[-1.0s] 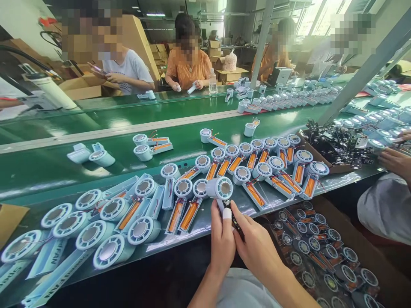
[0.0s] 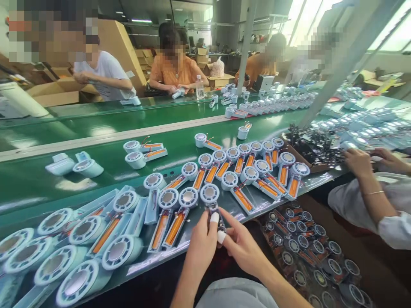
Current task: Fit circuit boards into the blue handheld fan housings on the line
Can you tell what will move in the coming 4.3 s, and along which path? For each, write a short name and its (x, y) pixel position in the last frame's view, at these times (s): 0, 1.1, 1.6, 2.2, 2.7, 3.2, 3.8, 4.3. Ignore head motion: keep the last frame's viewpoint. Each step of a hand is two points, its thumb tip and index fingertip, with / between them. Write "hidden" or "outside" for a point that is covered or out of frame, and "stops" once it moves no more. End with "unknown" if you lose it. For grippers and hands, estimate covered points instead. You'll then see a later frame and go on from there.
light blue handheld fan housing: (211, 204) (204, 198) (203, 202) stops
light blue handheld fan housing: (234, 188) (234, 188) (234, 188) (232, 190) (229, 199) (226, 214) stops
black circuit board: (217, 221) (202, 210) (195, 220) stops
black circuit board: hidden (318, 151) (227, 214) (218, 216) (214, 217) (209, 228) stops
left hand: (214, 215)/(218, 213) (201, 212)/(197, 206) (227, 222)/(232, 208) (220, 218)/(226, 213) (216, 216)/(221, 209) (215, 224)/(219, 220) (216, 226)/(219, 226) (217, 223)/(220, 225)
right hand: (218, 234)/(217, 210) (322, 151)/(322, 151) (237, 194)/(235, 200) (235, 198)/(230, 197) (233, 205)/(227, 204) (226, 222)/(213, 220) (221, 220)/(217, 215) (227, 224)/(216, 211)

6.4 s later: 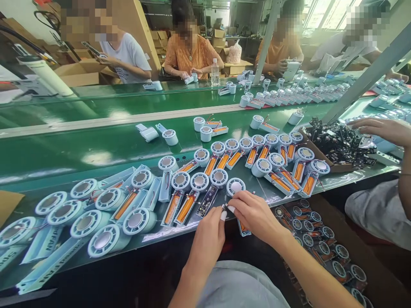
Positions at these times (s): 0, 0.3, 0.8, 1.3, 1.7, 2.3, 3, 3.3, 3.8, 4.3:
left hand: (221, 215)/(230, 217) (222, 214)/(230, 223) (221, 211)/(229, 211) (219, 212)/(222, 201) (219, 214)/(227, 212) (225, 210)/(228, 212) (222, 214)/(224, 203) (222, 216)/(226, 203) (222, 214)/(226, 203) (223, 213)/(230, 204)
right hand: (234, 205)/(230, 209) (236, 206)/(229, 204) (238, 204)/(232, 199) (250, 200)/(242, 196) (233, 206)/(226, 207) (231, 212)/(224, 211) (236, 204)/(230, 207) (234, 204)/(230, 208) (233, 205)/(228, 209) (232, 205)/(226, 208)

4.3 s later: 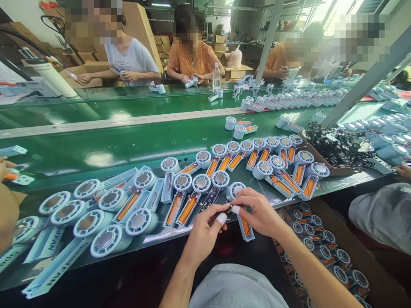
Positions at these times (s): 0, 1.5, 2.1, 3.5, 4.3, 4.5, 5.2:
light blue handheld fan housing: (240, 203) (238, 203) (239, 202) (240, 206) (237, 209) (238, 210) (231, 210)
black circuit board: (222, 214) (225, 214) (227, 212) (258, 231) (261, 231) (262, 234) (243, 218)
left hand: (225, 214)/(231, 206) (220, 225)/(236, 211) (220, 220)/(229, 209) (241, 213)/(243, 218) (242, 213)/(240, 206) (243, 214)/(241, 207) (231, 211)/(233, 211)
right hand: (234, 206)/(228, 209) (235, 208)/(231, 204) (236, 209)/(229, 209) (250, 211)/(245, 211) (257, 209)/(251, 209) (257, 209)/(251, 212) (251, 220)/(245, 221)

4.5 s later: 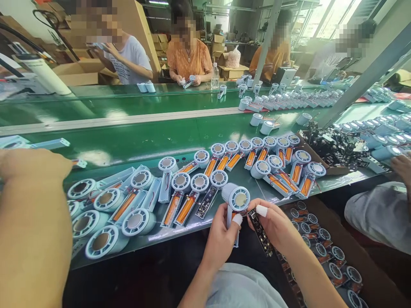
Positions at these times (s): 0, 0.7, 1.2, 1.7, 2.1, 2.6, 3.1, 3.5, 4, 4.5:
light blue handheld fan housing: (236, 210) (229, 209) (231, 211) (234, 206) (230, 205) (233, 197) (240, 194) (237, 184) stops
black circuit board: (207, 202) (207, 202) (207, 202) (207, 202) (207, 202) (207, 202) (207, 202) (213, 199) (214, 201) (216, 204)
black circuit board: (260, 233) (241, 217) (241, 228) (249, 226) (238, 222) (242, 221) (243, 209) (243, 196) stops
left hand: (241, 214)/(239, 207) (229, 210)/(231, 210) (231, 213)/(232, 214) (235, 212)/(237, 205) (230, 209)/(234, 208) (236, 206)/(233, 193) (233, 206)/(238, 204) (217, 213)/(216, 202) (217, 210)/(216, 202) (219, 210)/(217, 196)
right hand: (255, 209)/(249, 211) (249, 219)/(242, 220) (234, 231)/(245, 247) (243, 210)/(246, 231) (238, 233)/(236, 212) (244, 232)/(239, 201) (246, 223)/(247, 195) (245, 205)/(243, 185) (247, 205)/(244, 196) (246, 206)/(243, 191)

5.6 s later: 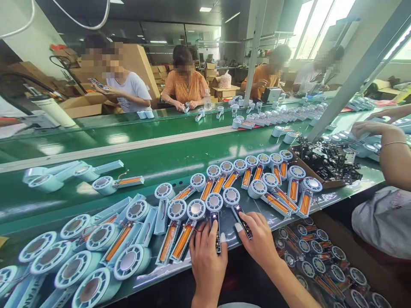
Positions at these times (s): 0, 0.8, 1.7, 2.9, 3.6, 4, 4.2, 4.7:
light blue handheld fan housing: (215, 213) (214, 213) (217, 149) (230, 148) stops
light blue handheld fan housing: (236, 208) (235, 207) (224, 144) (238, 144) stops
light blue handheld fan housing: (191, 222) (191, 222) (191, 222) (191, 222) (208, 222) (219, 217) (224, 218) (223, 220)
light blue handheld fan housing: (115, 184) (115, 184) (115, 184) (156, 171) (238, 207) stops
black circuit board: (216, 231) (216, 231) (225, 152) (235, 151) stops
black circuit board: (243, 222) (243, 223) (231, 153) (242, 148) stops
black circuit board: hidden hidden hidden hidden hidden hidden (328, 161) (209, 245)
left hand: (217, 236)/(216, 222) (218, 240)/(217, 221) (222, 244)/(223, 235) (209, 260)/(216, 250) (214, 234)/(211, 223) (225, 238)/(221, 223) (228, 246)/(225, 231) (213, 244)/(220, 239)
right hand: (242, 225)/(238, 215) (241, 230)/(239, 214) (222, 161)/(228, 163) (172, 173)/(167, 174) (254, 223)/(245, 209) (326, 159)/(327, 158) (330, 156)/(330, 153) (223, 230)/(216, 224)

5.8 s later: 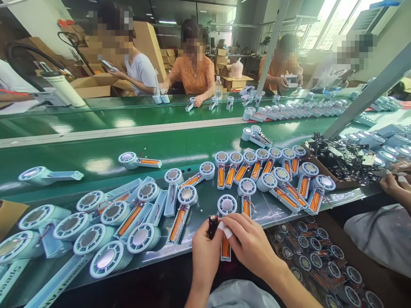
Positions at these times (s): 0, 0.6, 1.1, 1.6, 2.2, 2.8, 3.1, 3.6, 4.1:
black circuit board: (213, 226) (207, 223) (218, 231) (221, 228) (210, 233) (215, 230) (215, 228) (214, 233) (216, 235)
left hand: (225, 222)/(224, 224) (216, 221)/(216, 220) (219, 230)/(223, 240) (215, 234)/(222, 244) (212, 231)/(215, 222) (212, 242)/(228, 227) (212, 244)/(226, 236) (214, 235)/(219, 233) (214, 242)/(218, 227)
right hand: (231, 228)/(220, 221) (230, 224)/(223, 223) (230, 226)/(224, 230) (230, 227)/(221, 226) (245, 234)/(229, 226) (244, 224)/(228, 221) (223, 224)/(216, 218) (226, 229)/(219, 232) (227, 225)/(222, 229)

